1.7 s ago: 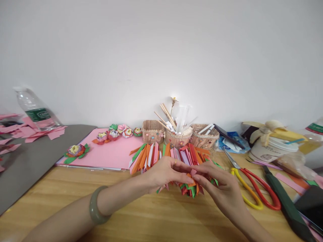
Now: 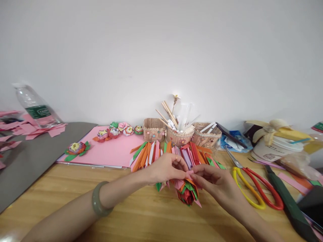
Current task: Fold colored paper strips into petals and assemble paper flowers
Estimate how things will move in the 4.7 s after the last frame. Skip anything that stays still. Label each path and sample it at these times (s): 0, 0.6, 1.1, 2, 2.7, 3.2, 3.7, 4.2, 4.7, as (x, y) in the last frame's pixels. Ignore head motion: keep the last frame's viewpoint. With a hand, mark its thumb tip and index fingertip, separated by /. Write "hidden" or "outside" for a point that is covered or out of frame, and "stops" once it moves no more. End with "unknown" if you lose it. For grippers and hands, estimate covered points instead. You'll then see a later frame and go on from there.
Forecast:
pink multicolored paper lotus flower: (186, 190) (184, 183) (184, 184) (184, 163) (185, 165) (183, 163) (194, 175) (194, 180) (191, 183)
left hand: (194, 179)/(187, 175) (192, 171)/(186, 172) (186, 173)/(187, 176) (190, 177)/(191, 156) (198, 180)/(191, 153) (197, 179)/(187, 149) (199, 183)/(199, 170) (196, 168)/(195, 176) (198, 170)/(192, 171)
right hand: (190, 175)/(188, 178) (190, 173)/(187, 176) (191, 176)/(188, 178) (198, 166)/(194, 173) (193, 168)/(195, 180) (187, 172)/(192, 183) (201, 165)/(195, 165) (194, 167)/(193, 167) (193, 169)/(198, 176)

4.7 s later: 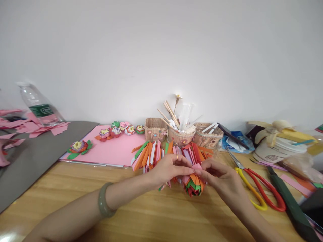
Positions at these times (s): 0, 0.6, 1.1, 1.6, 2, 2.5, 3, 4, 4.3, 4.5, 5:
pink multicolored paper lotus flower: (193, 183) (190, 186) (190, 182) (191, 176) (190, 167) (187, 165) (186, 165) (195, 180) (196, 181) (195, 181) (193, 186)
left hand: (200, 170)/(194, 171) (197, 173)/(191, 171) (198, 171)/(192, 170) (194, 167)/(195, 165) (199, 180)/(197, 158) (197, 178)/(193, 157) (197, 176)/(190, 154) (193, 162)/(195, 171) (196, 169)/(197, 168) (196, 169)/(194, 172) (195, 170)/(190, 171)
right hand: (194, 169)/(200, 177) (193, 172)/(192, 175) (192, 170)/(193, 173) (201, 172)/(199, 174) (205, 167)/(203, 167) (193, 167)/(196, 180) (192, 170)/(195, 180) (198, 166)/(192, 167) (197, 166)/(192, 164) (194, 167)/(190, 166) (193, 169)/(191, 171)

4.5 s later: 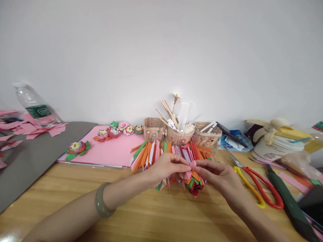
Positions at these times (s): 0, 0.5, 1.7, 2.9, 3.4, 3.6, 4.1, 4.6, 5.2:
pink multicolored paper lotus flower: (194, 181) (192, 185) (186, 185) (186, 166) (182, 157) (186, 164) (190, 179) (195, 182) (198, 177)
left hand: (194, 168)/(193, 171) (194, 169)/(189, 170) (188, 172)/(185, 170) (201, 183)/(190, 161) (189, 156)/(188, 150) (179, 145)/(198, 163) (186, 159)/(200, 166) (193, 164)/(204, 172) (208, 183)/(191, 167)
right hand: (193, 166)/(189, 165) (192, 169)/(190, 170) (191, 173)/(190, 179) (193, 167)/(197, 182) (193, 168)/(200, 182) (197, 179)/(200, 148) (178, 210)/(189, 155) (197, 189)/(192, 177) (206, 159)/(197, 171)

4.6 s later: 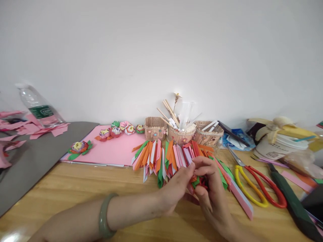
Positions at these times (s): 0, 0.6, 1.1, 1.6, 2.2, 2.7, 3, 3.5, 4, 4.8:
pink multicolored paper lotus flower: (197, 181) (200, 176) (196, 178) (189, 161) (185, 162) (187, 173) (186, 173) (188, 161) (192, 157) (191, 159)
left hand: (194, 163)/(205, 170) (210, 182)/(192, 166) (205, 177)/(196, 168) (184, 151)/(194, 150) (183, 147)/(191, 160) (185, 149)/(195, 166) (184, 151)/(190, 162) (175, 144)/(189, 165) (185, 149)/(192, 159) (191, 155)/(192, 160)
right hand: (199, 188)/(193, 176) (207, 158)/(198, 170) (208, 164)/(197, 176) unknown

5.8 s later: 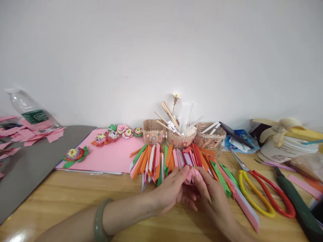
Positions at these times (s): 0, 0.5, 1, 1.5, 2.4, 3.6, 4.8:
pink multicolored paper lotus flower: (190, 175) (192, 175) (193, 170) (191, 174) (189, 170) (187, 164) (188, 168)
left hand: (191, 164)/(194, 179) (189, 166)/(189, 176) (192, 166)/(191, 164) (181, 155)/(193, 164) (180, 154)/(197, 163) (190, 167)/(191, 151) (193, 173)/(196, 158)
right hand: (191, 174)/(190, 182) (189, 174)/(186, 175) (200, 186)/(193, 161) (190, 185)/(189, 162) (192, 178)/(187, 159) (199, 173)/(194, 178) (195, 174)/(194, 185)

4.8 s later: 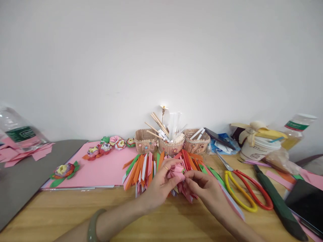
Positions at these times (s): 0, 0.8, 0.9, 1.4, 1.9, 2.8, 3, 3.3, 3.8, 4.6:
left hand: (180, 176)/(183, 162) (180, 178)/(183, 166) (179, 176)/(181, 164) (182, 176)/(182, 164) (182, 177)/(183, 165) (180, 177)/(181, 164) (182, 178)/(184, 166) (184, 181)/(185, 170) (183, 182)/(184, 169) (177, 180)/(180, 169)
right hand: (182, 177)/(183, 187) (182, 179)/(182, 185) (183, 177)/(182, 185) (183, 178)/(184, 186) (182, 177)/(183, 186) (181, 179)/(182, 187) (180, 183)/(184, 189) (179, 185)/(186, 190) (180, 184)/(187, 189) (177, 182)/(180, 188)

